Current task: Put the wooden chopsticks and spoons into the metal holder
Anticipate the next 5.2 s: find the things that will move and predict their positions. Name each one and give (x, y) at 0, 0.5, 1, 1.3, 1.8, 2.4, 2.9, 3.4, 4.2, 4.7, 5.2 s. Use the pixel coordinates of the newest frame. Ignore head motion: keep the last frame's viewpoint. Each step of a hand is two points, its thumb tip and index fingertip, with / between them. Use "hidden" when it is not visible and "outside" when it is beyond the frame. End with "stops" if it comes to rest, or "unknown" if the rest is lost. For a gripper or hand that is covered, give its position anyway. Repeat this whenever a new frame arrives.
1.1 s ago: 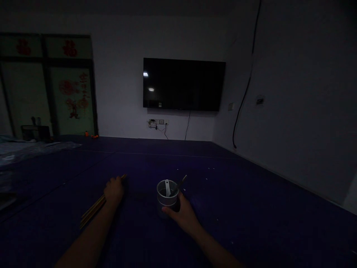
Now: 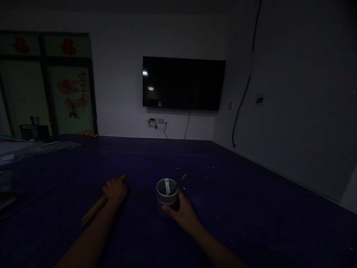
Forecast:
metal spoon: (178, 185) (178, 185) (178, 185) (178, 185) (178, 185) (178, 185) (178, 185) (178, 185) (177, 185) (173, 184) (169, 184)
left hand: (120, 185)/(119, 184) (120, 183)/(116, 179) (120, 182)/(114, 181) (117, 182)/(112, 180) (120, 181)/(115, 179) (122, 177)/(116, 172) (159, 190)/(162, 177) (177, 207)/(183, 190) (180, 205)/(182, 190) (173, 198)/(179, 188) (168, 195)/(173, 190)

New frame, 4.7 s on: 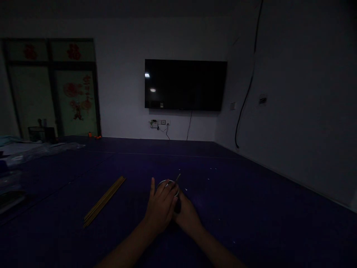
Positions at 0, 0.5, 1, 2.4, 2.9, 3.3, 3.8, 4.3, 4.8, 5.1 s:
metal spoon: (175, 185) (171, 185) hidden (119, 185) (122, 198) (121, 197) (121, 198) hidden hidden hidden
left hand: (174, 199)/(180, 188) (169, 195)/(175, 191) (167, 195)/(174, 192) (126, 175)/(127, 174) (132, 185)/(130, 185) (130, 186)/(129, 186) (128, 188)/(128, 187) unknown

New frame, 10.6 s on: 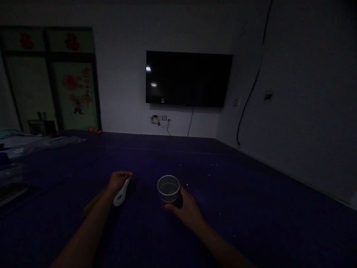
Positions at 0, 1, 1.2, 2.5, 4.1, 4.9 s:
round metal holder: (168, 193) (168, 193) (168, 193) (174, 189) (142, 171) (141, 171)
left hand: (134, 171)/(130, 174) (131, 185)/(133, 183) (131, 185)/(133, 184) (177, 207)/(166, 172) (150, 177)/(132, 162) (114, 183)/(113, 185)
right hand: (166, 206)/(173, 182) (167, 206)/(173, 182) (167, 206)/(173, 182) (171, 196)/(178, 179) (172, 198)/(176, 178) (172, 200)/(173, 182)

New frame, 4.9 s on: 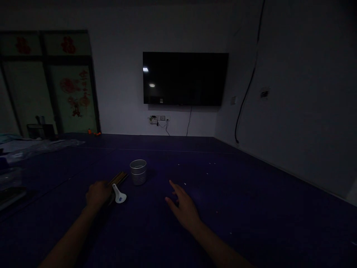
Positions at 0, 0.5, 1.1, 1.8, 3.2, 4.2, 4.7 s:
right hand: (168, 199)/(169, 181) (167, 201)/(167, 184) (167, 201)/(166, 185) (167, 202)/(166, 185) (166, 203)/(164, 187) stops

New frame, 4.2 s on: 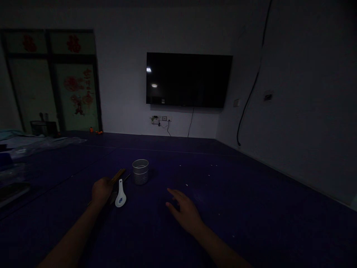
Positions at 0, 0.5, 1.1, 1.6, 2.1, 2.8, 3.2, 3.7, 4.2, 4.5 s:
bundle of wooden chopsticks: (107, 190) (106, 189) (106, 189) (106, 189) (105, 188) (104, 187) (104, 184) (105, 181) (109, 180) (115, 177)
left hand: (114, 181)/(113, 188) (114, 182)/(112, 189) (114, 182)/(112, 187) (114, 182)/(112, 187) (114, 180)/(112, 186) (114, 179)/(113, 183) (114, 177)/(112, 181) (114, 176)/(114, 173) (116, 174)/(117, 170) (123, 174)/(124, 166)

